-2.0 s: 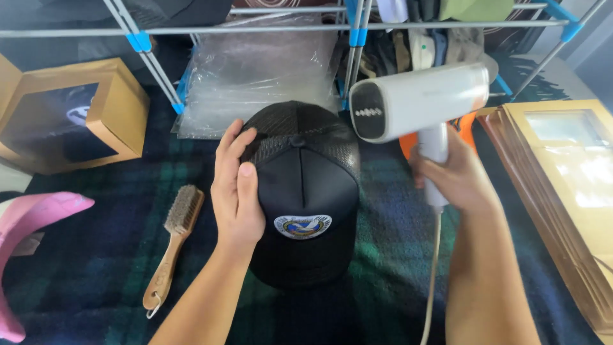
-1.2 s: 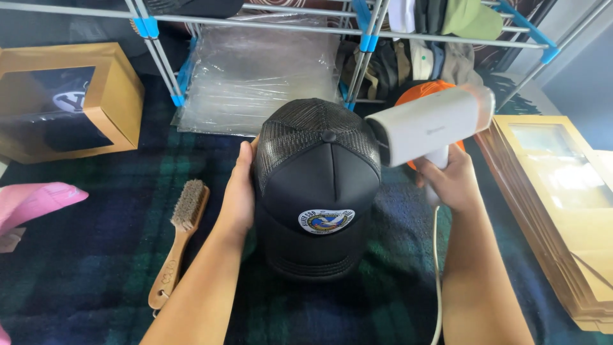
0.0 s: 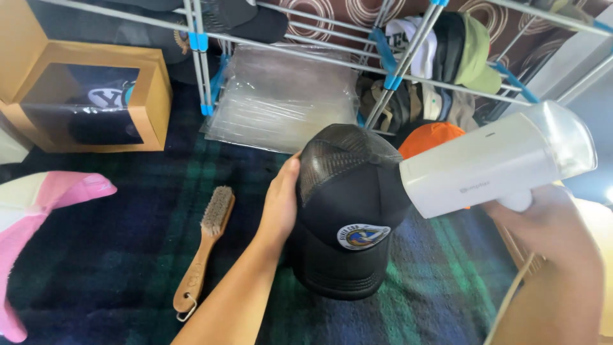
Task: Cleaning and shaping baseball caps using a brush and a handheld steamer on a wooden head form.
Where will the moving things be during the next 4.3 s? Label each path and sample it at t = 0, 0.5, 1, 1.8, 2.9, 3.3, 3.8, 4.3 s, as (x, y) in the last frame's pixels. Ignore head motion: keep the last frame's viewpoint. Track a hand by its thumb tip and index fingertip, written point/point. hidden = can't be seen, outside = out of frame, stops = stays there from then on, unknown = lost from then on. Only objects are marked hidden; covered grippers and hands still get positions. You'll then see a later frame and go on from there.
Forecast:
white handheld steamer: (496, 161) (427, 92) (359, 79) (272, 155) (323, 69) (360, 65) (411, 78) (474, 154)
black mesh trucker cap with round patch: (347, 209) (341, 212) (342, 216) (345, 224) (337, 212) (332, 211) (336, 211) (335, 215)
left hand: (292, 162)/(307, 151) (288, 163)/(303, 153) (286, 161)/(300, 152) (283, 163)/(299, 171) (301, 170)/(302, 135) (299, 175)/(300, 138) (292, 168)/(302, 138) (296, 168)/(302, 140)
right hand: (476, 194)/(486, 178) (449, 128)/(455, 104) (403, 100)/(394, 82) (345, 122)/(329, 121) (368, 79)/(364, 62) (403, 87)/(408, 73) (442, 115)/(454, 112) (471, 202)/(487, 202)

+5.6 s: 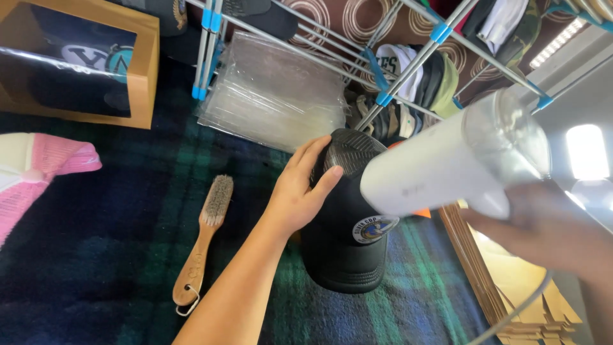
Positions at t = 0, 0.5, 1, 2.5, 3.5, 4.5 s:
white handheld steamer: (455, 161) (450, 136) (482, 181) (437, 269) (444, 261) (453, 242)
black mesh trucker cap with round patch: (350, 211) (353, 208) (350, 206) (354, 191) (359, 193) (342, 193)
left hand: (337, 167)/(328, 137) (339, 170)/(329, 139) (339, 170)/(327, 139) (385, 264)/(376, 293) (387, 264)/(367, 300) (287, 173)/(291, 185)
right hand: (467, 212)/(488, 219) (461, 193)/(489, 213) (481, 223)/(498, 253) (394, 288)/(394, 294) (414, 284)/(413, 280) (433, 264)/(423, 262)

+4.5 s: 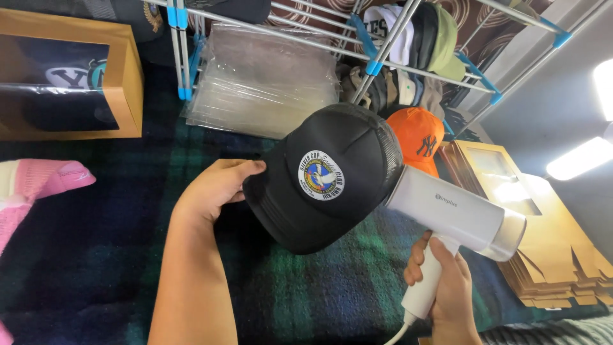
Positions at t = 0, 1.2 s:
white handheld steamer: (454, 214) (422, 142)
black mesh trucker cap with round patch: (326, 176) (332, 150)
left hand: (263, 164)/(272, 175) (275, 162)/(268, 126)
right hand: (433, 238)/(424, 237) (423, 167)/(409, 168)

